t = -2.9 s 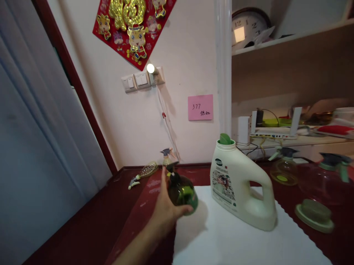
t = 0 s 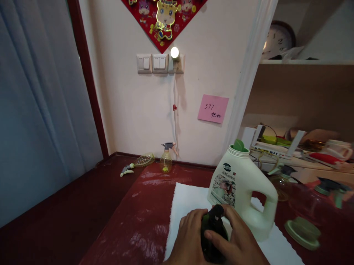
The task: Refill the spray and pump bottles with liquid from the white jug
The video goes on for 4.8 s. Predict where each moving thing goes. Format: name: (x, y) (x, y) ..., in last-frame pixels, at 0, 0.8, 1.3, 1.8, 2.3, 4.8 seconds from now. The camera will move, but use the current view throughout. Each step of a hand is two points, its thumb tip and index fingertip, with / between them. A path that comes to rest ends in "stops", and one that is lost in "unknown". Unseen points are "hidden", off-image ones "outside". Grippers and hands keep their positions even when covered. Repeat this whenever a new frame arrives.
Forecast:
black pump head with white tube: (217, 214) (219, 214) (219, 212) (218, 212) (228, 206) (262, 209)
left hand: (220, 264)/(210, 214) (218, 262)/(209, 214) outside/(209, 213) outside/(209, 214) outside/(208, 213) unknown
right hand: (209, 228)/(210, 213) (214, 225)/(210, 212) (212, 225)/(210, 205) (215, 226)/(211, 201) (223, 217)/(220, 200) (290, 216)/(275, 210)

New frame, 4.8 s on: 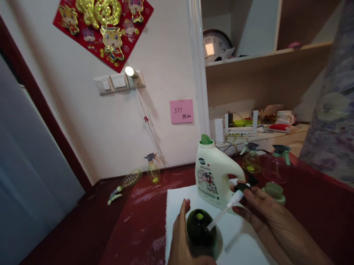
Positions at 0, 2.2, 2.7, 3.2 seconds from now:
black pump head with white tube: (242, 189) (146, 212) hidden hidden

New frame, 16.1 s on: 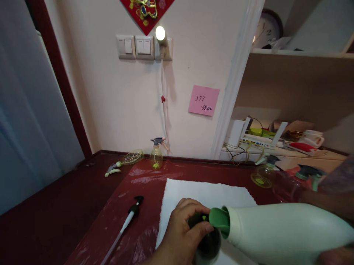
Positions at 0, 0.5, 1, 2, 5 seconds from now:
dark green round bottle: (206, 239) (210, 240) (215, 238) (211, 231) (211, 231)
black pump head with white tube: (134, 209) (134, 209) (134, 209) (134, 209) (246, 253)
white jug with green spout: hidden hidden hidden (236, 184) (229, 186)
left hand: (210, 228)/(213, 216) (208, 223)/(212, 216) (205, 221)/(211, 213) (194, 200)/(195, 197) outside/(256, 234)

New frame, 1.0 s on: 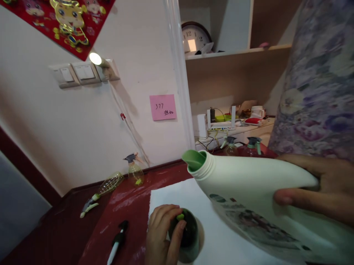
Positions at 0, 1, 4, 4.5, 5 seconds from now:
dark green round bottle: (186, 234) (183, 229) (183, 229) (183, 229) (177, 240)
black pump head with white tube: (119, 236) (119, 236) (190, 238) (200, 195) (201, 186)
left hand: (180, 221)/(183, 212) (165, 208)/(170, 203) (190, 258)/(184, 221) (196, 239)/(164, 194) (190, 248)/(174, 184)

